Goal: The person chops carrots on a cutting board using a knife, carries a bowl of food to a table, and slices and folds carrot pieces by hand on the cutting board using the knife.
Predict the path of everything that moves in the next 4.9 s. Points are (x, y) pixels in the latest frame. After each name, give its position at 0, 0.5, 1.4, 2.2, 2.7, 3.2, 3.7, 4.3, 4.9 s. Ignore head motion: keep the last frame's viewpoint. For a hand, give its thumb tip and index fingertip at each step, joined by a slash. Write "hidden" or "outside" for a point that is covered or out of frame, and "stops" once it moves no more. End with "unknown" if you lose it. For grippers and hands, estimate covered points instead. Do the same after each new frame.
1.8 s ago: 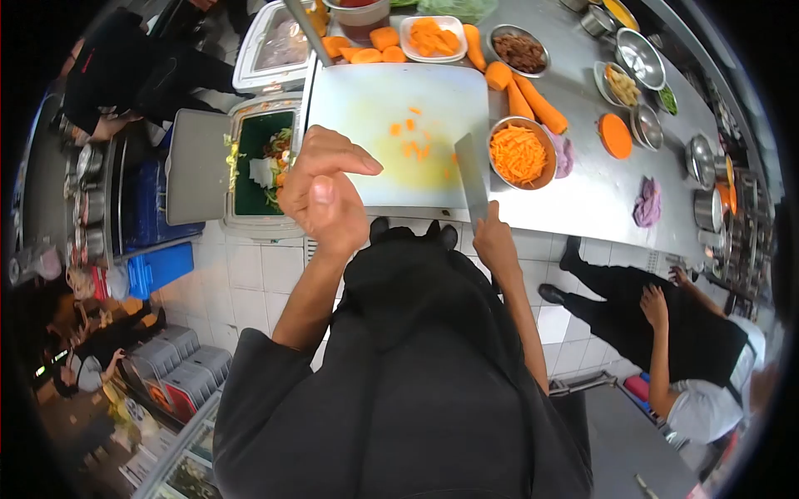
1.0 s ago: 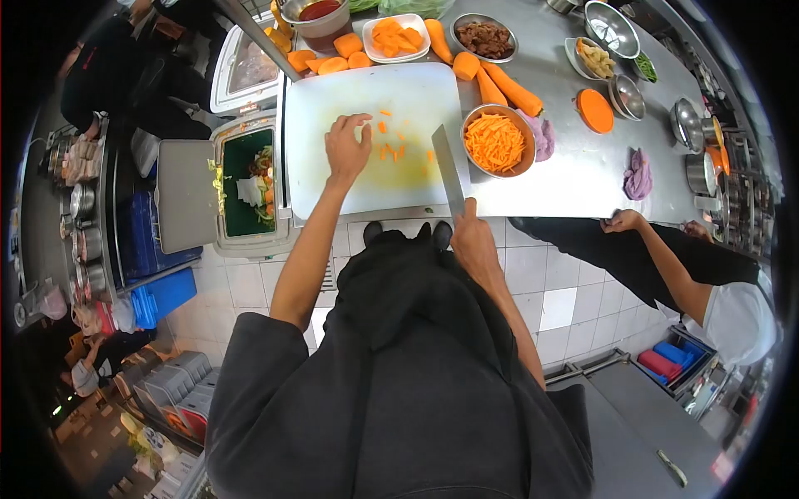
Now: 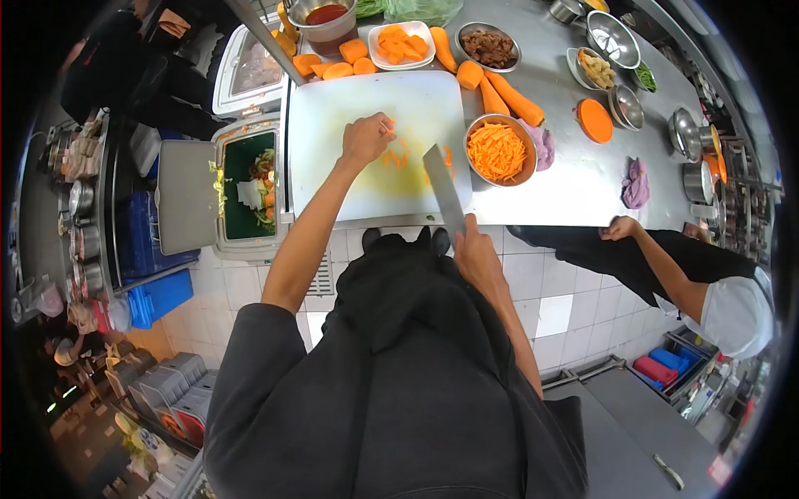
steel cleaver: (444, 191) (457, 184) (443, 189) (445, 193) (464, 189) (397, 192) (443, 169) (428, 178) (424, 175)
bunch of small carrot slices: (395, 156) (421, 171) (424, 170) (425, 172) (410, 162) (401, 158) (405, 161) (419, 162) (413, 160)
left hand: (395, 134)/(388, 125) (426, 170)/(426, 161) (423, 172)/(427, 170) (422, 171)/(426, 170) (410, 161)/(412, 157) (366, 134)/(366, 125) (406, 161)/(401, 156) stops
right hand: (461, 231)/(469, 223) (467, 221)/(476, 213) (458, 238)/(460, 222) (456, 233)/(463, 223) (470, 228)/(480, 217) (415, 224)/(422, 208) (451, 206)/(459, 193) (441, 225)/(445, 207) (441, 224)/(446, 206)

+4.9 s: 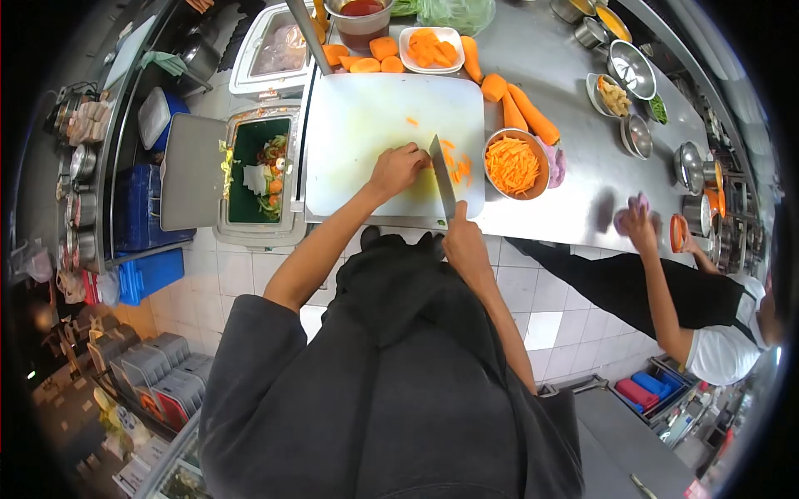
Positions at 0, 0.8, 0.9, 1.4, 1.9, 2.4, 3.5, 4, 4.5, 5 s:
steel cleaver: (443, 180) (447, 184) (453, 185) (467, 195) (484, 195) (461, 177) (515, 199) (533, 210) (407, 152) (395, 151)
bunch of small carrot slices: (432, 163) (459, 165) (459, 165) (459, 165) (459, 165) (433, 167) (522, 163) hidden hidden hidden
left hand: (423, 161)/(426, 160) (418, 153)/(415, 150) (421, 142)/(421, 146) (440, 147)/(452, 151) (425, 124)/(418, 105) (431, 139)/(432, 121) (523, 151)/(525, 132) (516, 130)/(517, 107) (304, 115)/(304, 112) (333, 105)/(332, 103)
right hand: (454, 230)/(460, 212) (456, 218)/(464, 210) (460, 220)/(468, 210) (468, 224)/(473, 219) (480, 233)/(486, 215) (463, 209)/(470, 199) (504, 220)/(510, 219) (528, 238)/(533, 233) (444, 193)/(430, 170) (422, 184)/(423, 167)

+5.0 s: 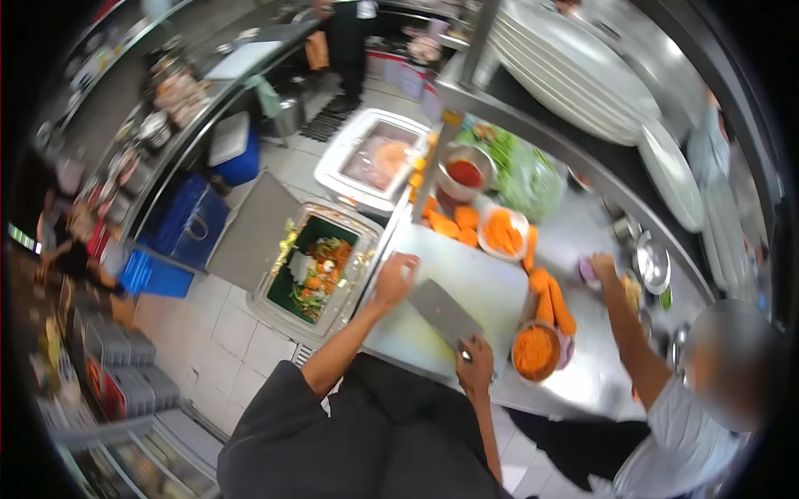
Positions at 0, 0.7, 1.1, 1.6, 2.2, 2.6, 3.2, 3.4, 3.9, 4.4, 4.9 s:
peeled carrot chunk: (444, 226) (444, 226) (444, 226) (444, 226) (446, 230) (445, 245) stops
left hand: (415, 260)/(415, 257) (461, 235)/(452, 219) (460, 229)/(453, 219) (458, 230)/(456, 227) (455, 233)/(454, 225) (457, 245)/(453, 240) stops
right hand: (459, 350)/(465, 337) (457, 348)/(475, 338) (464, 341)/(487, 333) (473, 332)/(489, 326) stops

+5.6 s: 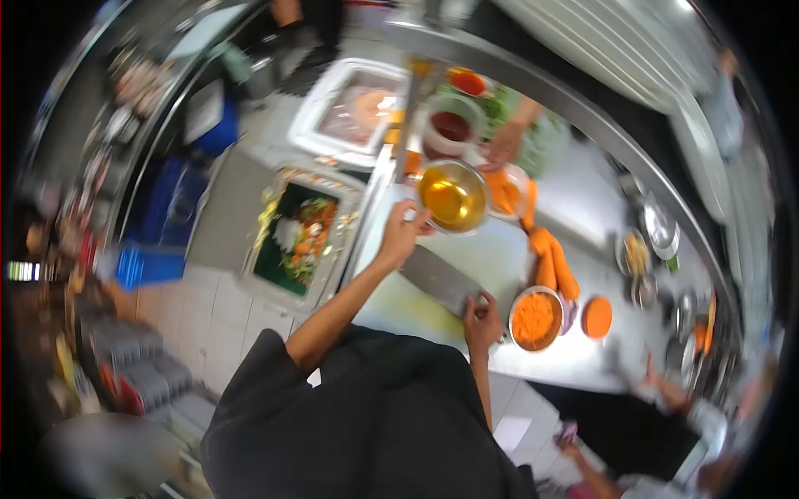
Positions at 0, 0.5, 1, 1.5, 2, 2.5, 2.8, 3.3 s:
steel cleaver: (443, 282) (426, 273) (443, 284) stops
steel bowl of golden liquid: (452, 196) (283, 274) (281, 278) (316, 269) (299, 304) (200, 314) (160, 310) (132, 234)
left hand: (425, 206)/(418, 211) (270, 303)/(273, 306) (249, 304)/(250, 302) (283, 285)/(280, 288) (259, 323)/(258, 323) (189, 331)/(191, 332) (156, 327)/(157, 330) (122, 260)/(126, 258)
right hand: (469, 297)/(482, 292) (422, 280)/(430, 268) (289, 261)/(295, 248) (359, 228)/(365, 219) (329, 278)/(325, 258) (270, 288)/(274, 268) (175, 306)/(178, 299) (143, 225)/(147, 225)

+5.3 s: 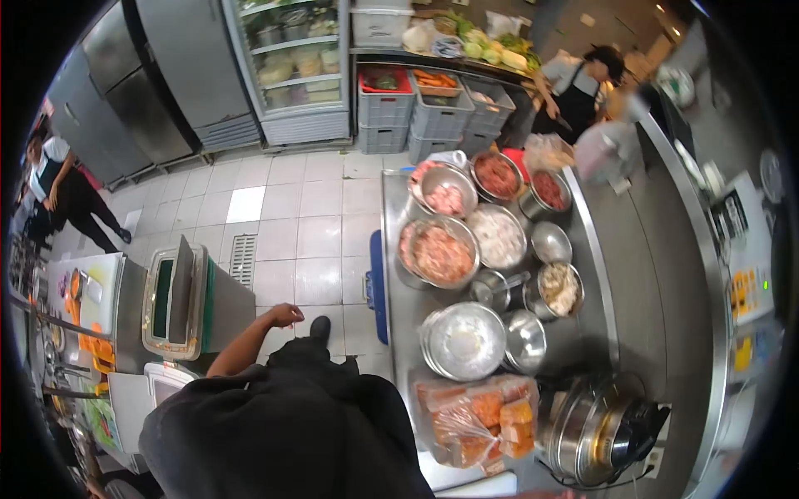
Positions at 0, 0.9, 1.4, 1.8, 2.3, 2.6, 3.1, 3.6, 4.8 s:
steel cleaver: (92, 289) (92, 289) (92, 289) (92, 289) (92, 289) (92, 289) (93, 291) (76, 290) (80, 285)
peeled carrot chunk: (99, 333) (99, 333) (99, 333) (99, 333) (99, 333) (98, 338) (71, 291) (77, 294) (90, 297)

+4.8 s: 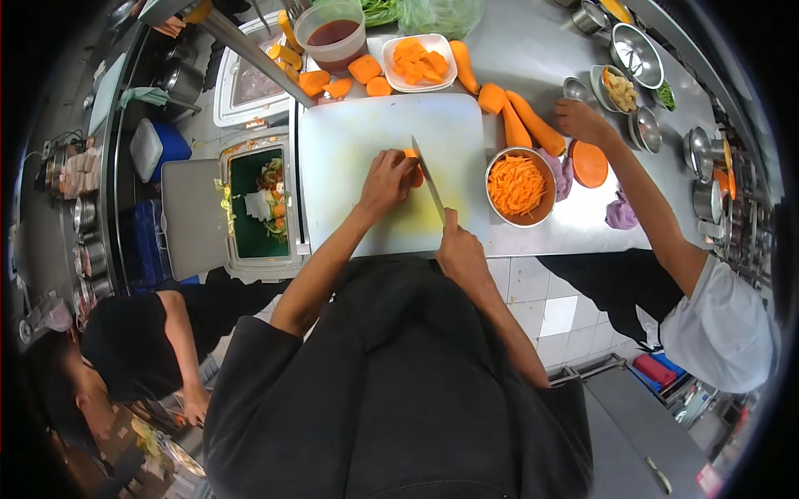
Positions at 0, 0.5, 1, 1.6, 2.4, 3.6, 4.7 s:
steel cleaver: (429, 182) (421, 166) (424, 174) (442, 170) (444, 174) (421, 182) (427, 183)
peeled carrot chunk: (413, 166) (411, 166) (412, 168) (421, 165) (396, 177) (409, 183) (409, 185)
left hand: (408, 171)/(415, 158) (408, 171)/(413, 160) (408, 170)/(414, 159) (432, 176)/(403, 154) (385, 174)/(397, 156) (403, 178)/(407, 169) (406, 179)/(410, 168)
right hand: (448, 240)/(449, 216) (441, 220)/(443, 204) (441, 230)/(443, 213) (450, 208)/(460, 198) (453, 215)/(462, 203) (437, 233)/(440, 219) (439, 221)/(447, 207)

